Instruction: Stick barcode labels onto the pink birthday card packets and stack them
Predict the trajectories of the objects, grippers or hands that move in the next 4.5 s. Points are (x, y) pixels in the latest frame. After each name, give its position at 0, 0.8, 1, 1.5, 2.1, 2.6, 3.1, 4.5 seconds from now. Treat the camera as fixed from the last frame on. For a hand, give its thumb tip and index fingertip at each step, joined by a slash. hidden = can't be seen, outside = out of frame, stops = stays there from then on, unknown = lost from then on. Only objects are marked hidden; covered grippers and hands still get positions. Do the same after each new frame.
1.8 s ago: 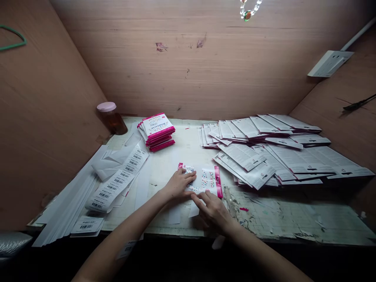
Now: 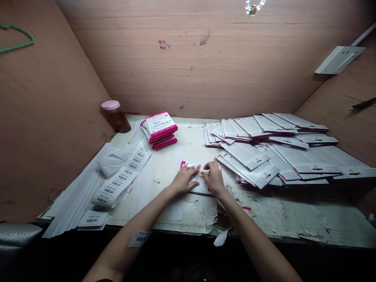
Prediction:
bundle of pink birthday card packets: (200, 178) (203, 180) (200, 179) (200, 179) (201, 177) (197, 165) (159, 122) (160, 124)
white paper band: (200, 181) (197, 180) (200, 180) (199, 180) (200, 178) (198, 165) hidden hidden
barcode label: (139, 238) (188, 215) (201, 179) (199, 177) (200, 175) (196, 164) hidden hidden
left hand: (199, 184)/(201, 166) (198, 184)/(201, 166) (196, 184)/(200, 166) (197, 184)/(200, 165) (193, 183)/(198, 166) (192, 151)/(189, 147) (159, 119)/(153, 116) (212, 230)/(215, 209)
right hand: (202, 171)/(202, 172) (194, 205)/(193, 208) (203, 171)/(206, 175) (201, 171)/(206, 170) (200, 183)/(208, 173) (217, 198)/(229, 188) (253, 208)/(258, 200) (263, 181)/(246, 165)

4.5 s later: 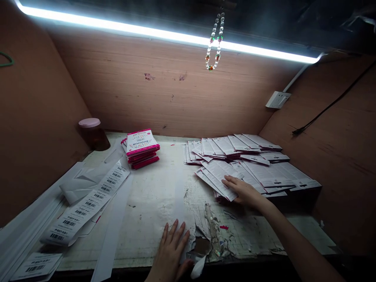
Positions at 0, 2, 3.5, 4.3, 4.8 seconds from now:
bundle of pink birthday card packets: (222, 177) (225, 206) (175, 200) (165, 207) (165, 207)
barcode label backing strip: (88, 205) (88, 205) (96, 197) (94, 240) (91, 256)
left hand: (189, 257)/(192, 232) (197, 206)/(194, 198) (93, 216)/(75, 206) (49, 247)/(65, 225) (69, 212)/(78, 204)

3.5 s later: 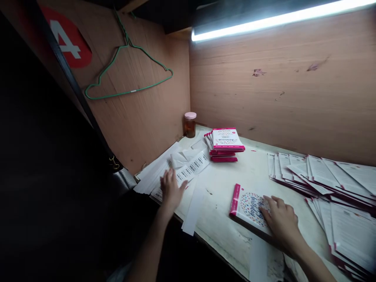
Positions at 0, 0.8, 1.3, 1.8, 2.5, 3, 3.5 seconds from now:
barcode label backing strip: (188, 170) (189, 201) (188, 211) (192, 211) (199, 209) (202, 212) (206, 202)
barcode label: hidden hidden (189, 184) (183, 194) (164, 189) (168, 188) (170, 185)
barcode label: hidden hidden hidden hidden hidden (195, 187) (176, 201)
left hand: (189, 183)/(180, 171) (179, 190)/(179, 181) (189, 174)/(190, 171) (189, 174)/(191, 174) (191, 173)/(193, 170) (195, 174)/(196, 174) (191, 171)/(190, 170)
right hand: (262, 205)/(262, 198) (193, 177)/(200, 173) (196, 184)/(194, 180) (195, 208)/(187, 209) (201, 187)/(200, 182) (205, 195)/(199, 195) (172, 203)/(185, 192)

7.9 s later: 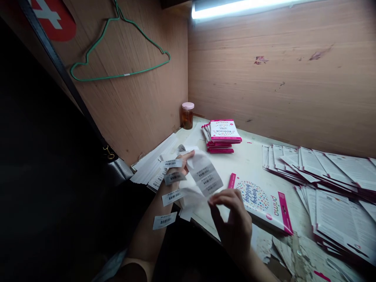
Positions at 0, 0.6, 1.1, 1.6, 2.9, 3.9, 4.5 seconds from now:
bundle of pink birthday card packets: (260, 202) (260, 202) (268, 200) (259, 199) (260, 201) (257, 200) (257, 198)
white paper band: (249, 239) (249, 239) (249, 239) (248, 229) (248, 234) (257, 212) (253, 203)
right hand: (209, 202)/(210, 204) (191, 244)/(201, 214) (290, 193)/(287, 191) (258, 170)/(258, 170) (261, 264)/(250, 242) (274, 210)/(271, 212) (260, 191)/(260, 193)

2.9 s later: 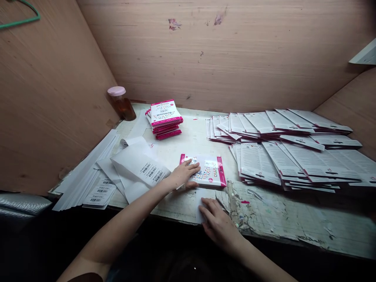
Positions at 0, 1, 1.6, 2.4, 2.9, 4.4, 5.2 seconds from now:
bundle of pink birthday card packets: (203, 171) (201, 171) (200, 170) (201, 169) (202, 172) (199, 172) (192, 166)
white paper band: (203, 200) (204, 180) (201, 174) (201, 174) (201, 170) (201, 176) (192, 163)
barcode label: hidden hidden hidden hidden (184, 210) hidden (187, 158)
left hand: (198, 187)/(201, 169) (197, 185)/(201, 170) (195, 185)/(200, 161) (199, 181)/(200, 173) (196, 179)/(200, 173) (195, 188)/(199, 174) (179, 160)/(178, 159)
right hand: (208, 221)/(198, 209) (206, 176)/(206, 179) (203, 162)/(203, 164) (204, 161)/(204, 161) (189, 197)/(188, 200) (201, 167)/(200, 157) (204, 171)/(207, 162)

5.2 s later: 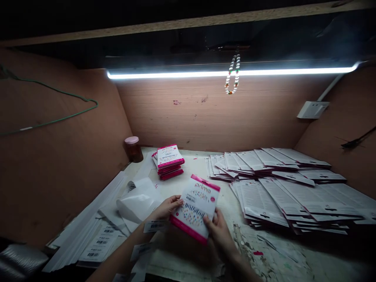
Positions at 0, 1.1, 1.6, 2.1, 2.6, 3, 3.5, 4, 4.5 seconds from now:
bundle of pink birthday card packets: (196, 208) (195, 171) stops
barcode label backing strip: (138, 204) (107, 215) (114, 216) stops
white paper band: hidden (139, 240) (150, 230) (188, 262) (200, 249) (203, 249) (207, 245) (205, 248) (205, 251)
white paper band: hidden hidden hidden (186, 262) (199, 249) (199, 246) (190, 246) (191, 240) (190, 241)
barcode label: (155, 226) (77, 256) (112, 274) outside (173, 277) (171, 273) (172, 265) (170, 266) (169, 267)
barcode label: (143, 251) outside outside outside outside outside outside stops
barcode label: (126, 277) outside hidden hidden hidden hidden outside stops
left hand: (183, 201)/(182, 200) (115, 211)/(113, 205) (130, 244)/(133, 257) (188, 253)/(187, 247) (203, 241)/(199, 236) (199, 234)/(194, 233) (201, 226)/(199, 225) (204, 232)/(201, 223) (205, 236)/(202, 225)
right hand: (207, 212)/(210, 203) (135, 240)/(137, 216) (155, 268)/(143, 250) (187, 237)/(189, 246) (203, 231)/(203, 237) (204, 227)/(210, 234) (207, 222)/(209, 227) (206, 224)/(198, 222) (205, 226)/(198, 223)

